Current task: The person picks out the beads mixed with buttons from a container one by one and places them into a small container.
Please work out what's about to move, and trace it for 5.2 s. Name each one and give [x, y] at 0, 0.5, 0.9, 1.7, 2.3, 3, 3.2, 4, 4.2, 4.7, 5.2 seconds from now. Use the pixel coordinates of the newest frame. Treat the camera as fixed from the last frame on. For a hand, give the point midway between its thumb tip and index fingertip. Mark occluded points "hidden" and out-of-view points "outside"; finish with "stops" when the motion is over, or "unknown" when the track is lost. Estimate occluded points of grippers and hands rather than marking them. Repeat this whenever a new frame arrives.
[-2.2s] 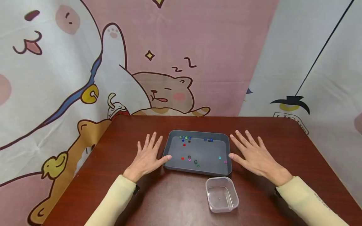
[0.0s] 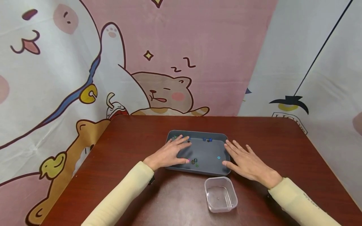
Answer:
brown glass bead: [193, 162] [193, 162] [193, 162] [193, 160] [194, 155] [209, 170] [215, 179] [217, 192] [217, 192] [216, 188] [216, 188]
left hand: [194, 153] [197, 159] [199, 161] [198, 162] [199, 156] [215, 173] [220, 181] [222, 194] [222, 195] [216, 180] [202, 160]

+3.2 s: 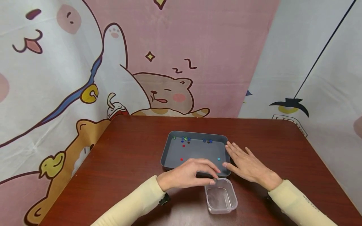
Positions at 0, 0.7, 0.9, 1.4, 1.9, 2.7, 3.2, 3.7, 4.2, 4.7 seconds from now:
brown glass bead: [215, 180] [218, 193] [218, 193] [216, 190] stops
left hand: [220, 182] [223, 195] [222, 196] [216, 181] [202, 161] [200, 157] [200, 160] stops

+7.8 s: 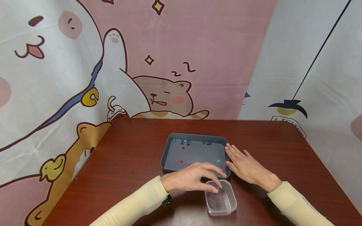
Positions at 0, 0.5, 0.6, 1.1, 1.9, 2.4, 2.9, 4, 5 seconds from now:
green glass bead: [218, 188] [218, 193] [218, 194] [223, 194] stops
left hand: [223, 191] [223, 196] [223, 196] [221, 190] [178, 150] [176, 153] [176, 156] stops

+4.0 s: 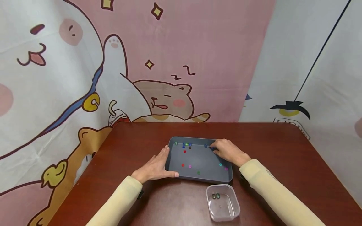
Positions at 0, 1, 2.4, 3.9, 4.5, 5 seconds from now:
dark blue glass bead: [213, 149] [214, 148] [230, 167] [215, 195] stops
right hand: [216, 150] [216, 149] [229, 167] [226, 178] [214, 152] [208, 148]

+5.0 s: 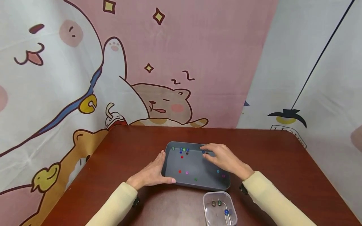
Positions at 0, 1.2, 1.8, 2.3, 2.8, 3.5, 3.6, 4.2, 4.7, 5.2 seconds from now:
light blue glass bead: [203, 152] [203, 152] [203, 152] [205, 154] [206, 155] [210, 152] [210, 152] [216, 161] [218, 174] [221, 194]
right hand: [206, 153] [207, 151] [206, 153] [208, 155] [209, 157] [213, 153] [214, 154] [220, 163] [222, 174] [224, 194]

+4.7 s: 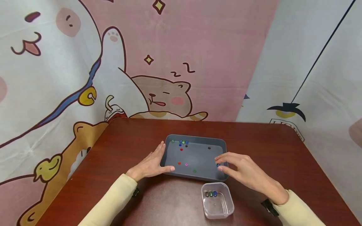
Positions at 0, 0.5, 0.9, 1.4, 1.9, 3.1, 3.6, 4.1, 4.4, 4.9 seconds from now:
light blue glass bead: [218, 165] [219, 184] [218, 196] stops
left hand: [173, 156] [177, 156] [180, 159] [177, 157] [176, 149] [187, 142] [186, 143] stops
right hand: [221, 167] [222, 186] [221, 200] [220, 202] [226, 189] [225, 162] [225, 163] stops

